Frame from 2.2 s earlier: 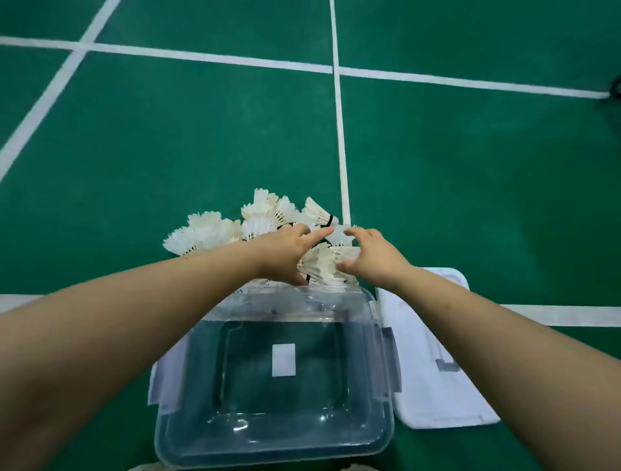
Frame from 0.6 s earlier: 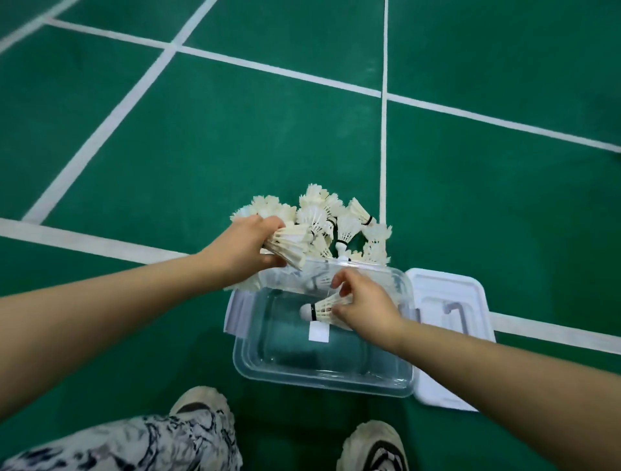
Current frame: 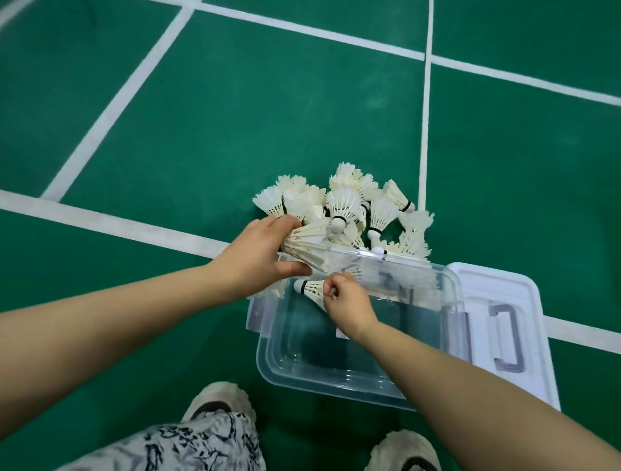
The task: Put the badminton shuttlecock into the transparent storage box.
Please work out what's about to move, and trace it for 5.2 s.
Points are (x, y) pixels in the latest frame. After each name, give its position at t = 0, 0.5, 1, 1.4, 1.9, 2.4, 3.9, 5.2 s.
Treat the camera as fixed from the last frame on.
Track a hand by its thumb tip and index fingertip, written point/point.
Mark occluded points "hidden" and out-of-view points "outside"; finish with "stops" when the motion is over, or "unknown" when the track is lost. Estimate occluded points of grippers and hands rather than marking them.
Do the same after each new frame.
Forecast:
cream feather shuttlecock: (307, 245) (312, 247) (339, 267) (354, 283) (353, 300) (333, 293) (372, 299) (345, 298)
left hand: (315, 265)/(304, 228) (322, 266)/(310, 226) (343, 286)/(331, 241) (352, 305)/(340, 240) (344, 305)/(331, 238) (343, 318)/(331, 246) (348, 324)/(344, 252) (370, 238)/(359, 171)
right hand: (333, 297)/(325, 296) (324, 304)/(315, 294) (345, 317)/(363, 289) (368, 288)/(385, 318) (363, 305)/(360, 319) (341, 302)/(339, 308) (387, 303)/(392, 321) (381, 213)/(383, 238)

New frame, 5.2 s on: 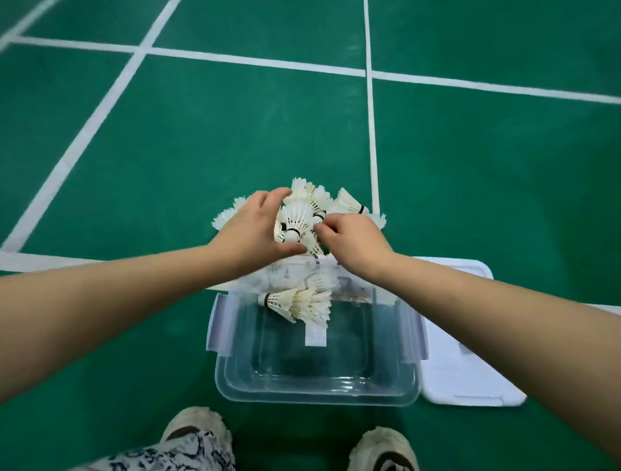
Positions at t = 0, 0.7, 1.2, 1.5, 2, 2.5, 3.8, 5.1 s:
white feather shuttlecock: (296, 219) (300, 214) (298, 216) (298, 211) (315, 200) (352, 287) (334, 309) (324, 309)
off-white feather shuttlecock: hidden hidden (290, 251) (282, 250) (267, 247) (248, 309) (252, 322) (263, 333)
left hand: (309, 245)/(292, 185) (312, 229)/(285, 194) (283, 233)/(294, 197) (284, 228)/(294, 191) (304, 215)/(324, 172) (321, 294)/(313, 217) (312, 317)/(308, 243) (321, 321)/(323, 249)
right hand: (317, 221)/(323, 243) (323, 219)/(325, 235) (328, 219)/(332, 237) (332, 216)/(338, 233) (329, 195)/(333, 202) (360, 269)/(369, 287) (351, 297)/(344, 304) (336, 302)/(339, 283)

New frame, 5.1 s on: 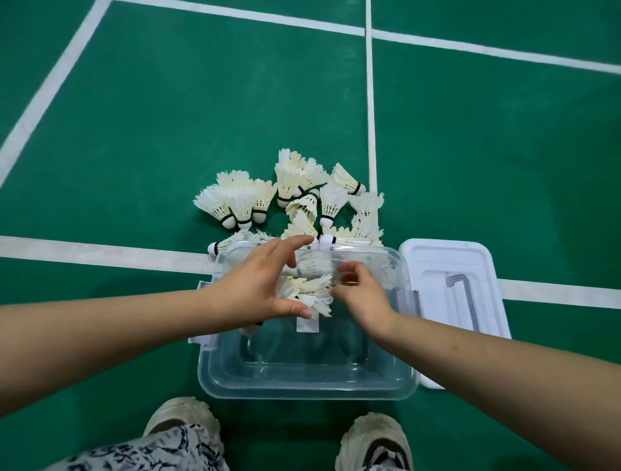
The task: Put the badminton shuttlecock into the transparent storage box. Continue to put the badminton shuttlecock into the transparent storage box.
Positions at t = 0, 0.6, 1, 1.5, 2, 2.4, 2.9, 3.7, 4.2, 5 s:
off-white feather shuttlecock: (250, 327) (328, 298) (356, 309) (348, 292) (341, 296) (341, 291) (342, 307) (341, 302) (336, 292) (338, 295)
left hand: (315, 314)/(317, 233) (372, 344)/(366, 243) (358, 332)/(353, 240) (330, 327)/(326, 240) (313, 325)/(312, 237) (307, 321)/(305, 235) (306, 342)/(319, 311) (315, 306)/(336, 280) (312, 304)/(332, 266) (307, 216)/(314, 196)
right hand: (330, 289)/(333, 268) (310, 295)/(317, 297) (355, 294)/(364, 309) (368, 289)/(350, 278) (361, 299)/(350, 291) (362, 297)/(347, 284) (347, 311)/(336, 305) (357, 302)/(344, 301) (340, 292)/(330, 288) (343, 231)/(338, 221)

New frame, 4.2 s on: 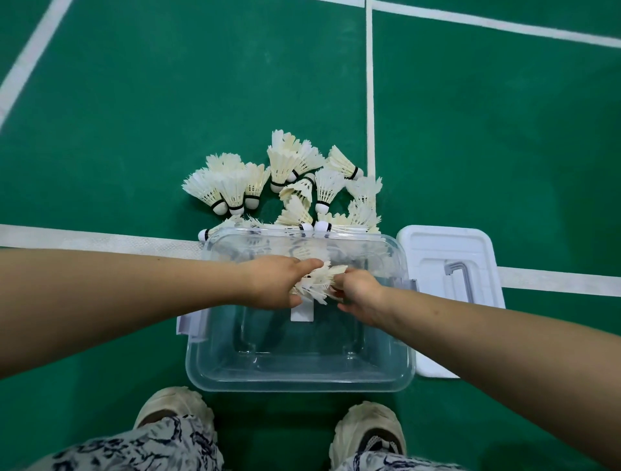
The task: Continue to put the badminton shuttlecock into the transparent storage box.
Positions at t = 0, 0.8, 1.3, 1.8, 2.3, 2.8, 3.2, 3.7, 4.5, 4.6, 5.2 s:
cream feather shuttlecock: (255, 185) (255, 185) (255, 185) (255, 185) (256, 188) (246, 151) (268, 171) (280, 262) (264, 342) (265, 342) (258, 340)
off-white feather shuttlecock: hidden hidden hidden hidden (235, 158) (216, 114) (226, 119) (230, 221) (248, 228) (248, 230) (251, 243)
white feather shuttlecock: (233, 189) (233, 189) (233, 189) (233, 189) (237, 194) (221, 159) (231, 178) (218, 261) (228, 265) (227, 268) (226, 284)
white feather shuttlecock: hidden hidden hidden hidden hidden hidden hidden hidden (218, 262) (217, 266) (216, 283)
left hand: (306, 294)/(327, 254) (299, 202)/(306, 181) (253, 181)/(234, 133) (252, 194)/(244, 152) (248, 194)/(241, 173) (234, 166)/(226, 136) (243, 199)/(238, 150) (241, 278)/(242, 192) (249, 293)/(247, 222) (249, 302)/(249, 228) (246, 324)/(254, 240)
right hand: (335, 281)/(324, 277) (338, 219)/(333, 208) (298, 173)/(289, 166) (289, 179)/(281, 178) (296, 181)/(287, 181) (297, 167)/(286, 167) (271, 170)/(283, 110) (281, 260)/(288, 264) (279, 338)/(282, 338) (277, 342)/(279, 340) (270, 319)/(283, 324)

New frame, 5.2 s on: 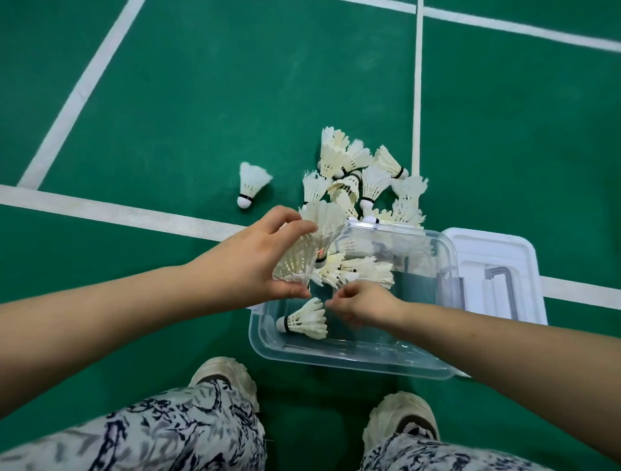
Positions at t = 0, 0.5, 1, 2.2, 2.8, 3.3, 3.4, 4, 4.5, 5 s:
off-white feather shuttlecock: (323, 225) (363, 246) (378, 293) (324, 322) hidden hidden hidden (324, 323) stops
white feather shuttlecock: (296, 261) (336, 279) (346, 276) (308, 287) (351, 301) (387, 310) (383, 307) (370, 318) (355, 321) (342, 323)
white feather shuttlecock: (289, 259) (330, 279) (344, 277) (301, 285) (347, 301) (377, 316) (376, 310) (346, 277) (326, 272) (325, 286)
left hand: (317, 298)/(323, 224) (349, 317)/(358, 244) (354, 309)/(369, 232) (320, 320)/(342, 245) (361, 337)/(388, 261) (387, 345)/(377, 324) (385, 337)/(367, 330) (351, 303)/(325, 301) (331, 294)/(313, 292) (332, 302)/(315, 301)
right hand: (320, 302)/(333, 307) (367, 263)/(365, 240) (376, 294)/(370, 293) (330, 332)/(332, 329) (366, 286)/(364, 250) (384, 296)/(381, 289) (384, 301)/(383, 297) (374, 301)/(378, 308) (365, 312)/(367, 319) (356, 323)/(357, 330)

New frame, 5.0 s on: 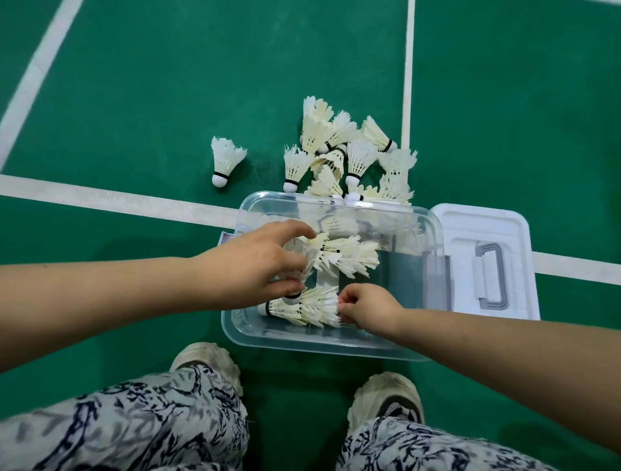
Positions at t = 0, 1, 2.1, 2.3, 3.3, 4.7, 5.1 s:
white feather shuttlecock: (296, 269) (346, 293) (351, 298) (347, 304) stops
white feather shuttlecock: (226, 160) (226, 160) (226, 160) (226, 160) (226, 160) (260, 137) (330, 199)
left hand: (306, 286)/(289, 285) (335, 300)/(332, 295) (315, 287)/(336, 239) (309, 287)/(329, 238) (312, 230)/(322, 187) (254, 142)/(254, 144) (333, 208)/(325, 209)
right hand: (338, 305)/(339, 312) (354, 303)/(354, 285) (364, 299)/(363, 313) (359, 303)/(358, 302) (316, 206)/(329, 223) (319, 169)/(337, 186) (339, 202)/(339, 188)

